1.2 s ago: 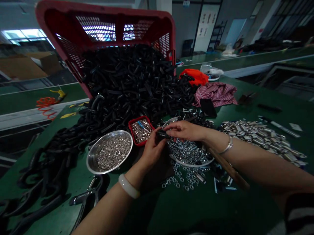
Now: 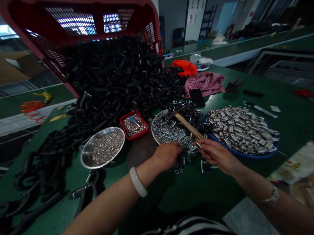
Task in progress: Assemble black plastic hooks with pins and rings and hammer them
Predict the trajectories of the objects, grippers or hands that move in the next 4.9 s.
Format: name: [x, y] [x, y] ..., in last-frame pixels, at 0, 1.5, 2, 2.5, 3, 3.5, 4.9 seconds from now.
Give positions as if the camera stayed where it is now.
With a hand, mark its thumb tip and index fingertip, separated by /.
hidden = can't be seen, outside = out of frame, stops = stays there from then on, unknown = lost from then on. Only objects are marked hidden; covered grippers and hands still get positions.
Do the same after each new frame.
black plastic hook handle: [182, 157] [148, 160] [149, 167] [150, 168] [146, 166] [141, 163] [141, 153]
silver metal spring: [199, 144] [164, 147] [148, 147] [144, 153] [146, 153] [142, 146] [136, 142]
left hand: [177, 157]/[180, 155] [157, 152]/[158, 154] [156, 156]/[156, 158] [157, 156]/[157, 159] [156, 157]/[155, 159] [144, 149]/[150, 148] [143, 138]/[145, 141]
right hand: [200, 144]/[196, 143] [164, 145]/[162, 145] [151, 143]/[148, 143] [148, 148]/[144, 150] [147, 148]/[144, 148] [160, 125]/[159, 125] [154, 127]/[152, 127]

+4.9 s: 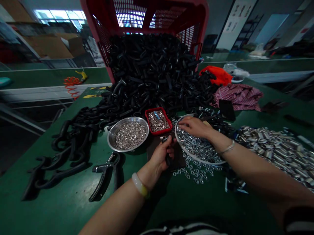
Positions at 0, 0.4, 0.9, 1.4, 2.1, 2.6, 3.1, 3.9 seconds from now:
silver metal spring: [163, 138] [167, 139] [168, 136] [160, 138] [162, 139] [159, 140] [165, 143] [173, 147]
left hand: [173, 137]/[172, 141] [165, 137]/[170, 141] [164, 139]/[171, 148] [157, 140]/[169, 147] [168, 137]/[167, 145] [164, 137]/[165, 145] [165, 138]/[166, 146] [169, 157]/[165, 140]
right hand: [181, 128]/[178, 128] [190, 122]/[188, 120] [171, 149]/[166, 142] [170, 155]/[164, 149] [171, 144]/[174, 142] [170, 144]/[173, 146] [168, 145]/[173, 149] [174, 147]/[173, 144]

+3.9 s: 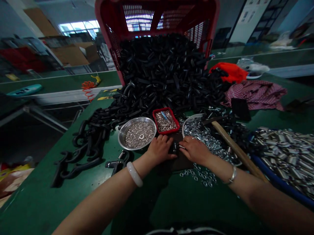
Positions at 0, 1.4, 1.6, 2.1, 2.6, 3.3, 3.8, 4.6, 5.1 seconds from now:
wooden-handled hammer: [233, 145] [234, 145] [234, 146] [235, 146] [236, 146] [215, 150] [232, 146] [230, 143] [230, 143]
silver metal spring: [181, 147] [184, 147] [184, 147] [184, 147] [184, 147] [183, 146] [179, 142] [178, 137] [181, 135]
left hand: [177, 157]/[173, 140] [173, 141]/[176, 140] [177, 139]/[176, 140] [179, 139]/[176, 139] [178, 147]/[177, 140] [176, 156]/[171, 142] [177, 154]/[168, 138] [99, 152]/[93, 155] [100, 123]/[95, 122]
right hand: [181, 147]/[180, 144] [227, 142]/[228, 138] [227, 143]/[227, 138] [227, 143]/[227, 138] [232, 146]/[231, 141] [217, 164]/[208, 147] [230, 149]/[227, 140] [172, 138]/[175, 140] [175, 135]/[176, 138]

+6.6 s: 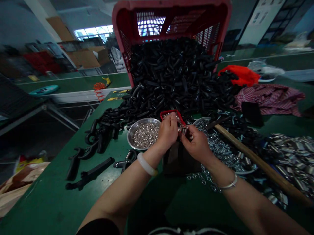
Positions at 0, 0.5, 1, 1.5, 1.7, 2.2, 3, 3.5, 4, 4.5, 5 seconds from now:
black plastic hook handle: [183, 142] [182, 145] [184, 145] [182, 146] [182, 148] [180, 156] [180, 156] [180, 156] [180, 156] [180, 156] [183, 157]
curved black plastic handle: [169, 148] [170, 147] [174, 150] [178, 134] [177, 138] [170, 143] [170, 143] [173, 146] [176, 146] [179, 145] [182, 145]
silver metal spring: [184, 131] [182, 134] [183, 138] [184, 141] [184, 142] [187, 149] stops
black-knobbed adjusting screw: hidden hidden hidden hidden [183, 151] [184, 159] stops
left hand: [173, 112]/[177, 122] [176, 120]/[179, 128] [182, 122]/[189, 124] [193, 156]/[176, 130] [191, 159]/[178, 135] [180, 143]/[175, 130] [172, 122]/[173, 121] [178, 147]/[176, 147] unknown
right hand: [179, 133]/[180, 131] [178, 137]/[179, 140] [177, 144]/[179, 145] [183, 134]/[180, 138] [182, 129]/[183, 133] [175, 125]/[174, 125] [176, 121]/[177, 122] [195, 140]/[194, 135] [193, 143]/[192, 144] stops

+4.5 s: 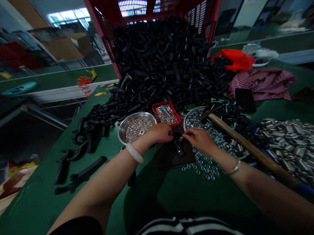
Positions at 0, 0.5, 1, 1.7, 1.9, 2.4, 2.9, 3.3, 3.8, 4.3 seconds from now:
wooden-handled hammer: [236, 136] [236, 136] [236, 136] [236, 137] [232, 137] [208, 151] [243, 137] [239, 136] stops
curved black plastic handle: [171, 138] [174, 138] [172, 138] [171, 138] [170, 137] [170, 137] [165, 139] [162, 140] [166, 138] [165, 137]
silver metal spring: [181, 139] [180, 139] [180, 140] [180, 141] [180, 141] [180, 141] [181, 141] [177, 134] stops
left hand: [172, 137]/[171, 137] [177, 140]/[173, 139] [184, 159]/[172, 134] [182, 161]/[171, 134] [182, 161]/[170, 135] [181, 160]/[171, 135] [180, 157]/[172, 138] [166, 125]/[171, 142] [168, 141]/[165, 133] [167, 141]/[166, 129]
right hand: [184, 135]/[184, 136] [185, 135]/[185, 135] [183, 139]/[183, 137] [233, 138]/[233, 135] [229, 143]/[229, 137] [217, 161]/[207, 146] [221, 136]/[216, 128] [181, 133]/[177, 132] [177, 131]/[176, 131] [166, 113]/[166, 109]

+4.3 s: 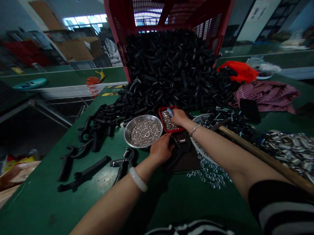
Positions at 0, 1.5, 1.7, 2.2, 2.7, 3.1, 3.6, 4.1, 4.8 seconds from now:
curved black plastic handle: [171, 141] [171, 140] [170, 140] [170, 140] [165, 146] [165, 146] [165, 146] [172, 142] hidden
blue-handled awl: [170, 113] [189, 132] [190, 132] [191, 126] [171, 114] stops
left hand: [173, 145]/[172, 133] [172, 144]/[170, 133] [172, 145]/[170, 133] [172, 145]/[170, 133] [149, 139]/[147, 139] [146, 137]/[144, 136] [147, 135]/[146, 133] [174, 140]/[173, 140] [176, 142]/[175, 141]
right hand: [172, 117]/[172, 114] [181, 137]/[185, 135] [182, 137]/[185, 134] [184, 128]/[187, 126] [167, 121]/[170, 119] [153, 130]/[152, 130] [153, 130]/[153, 129] [184, 135]/[185, 137] [187, 137]/[184, 138]

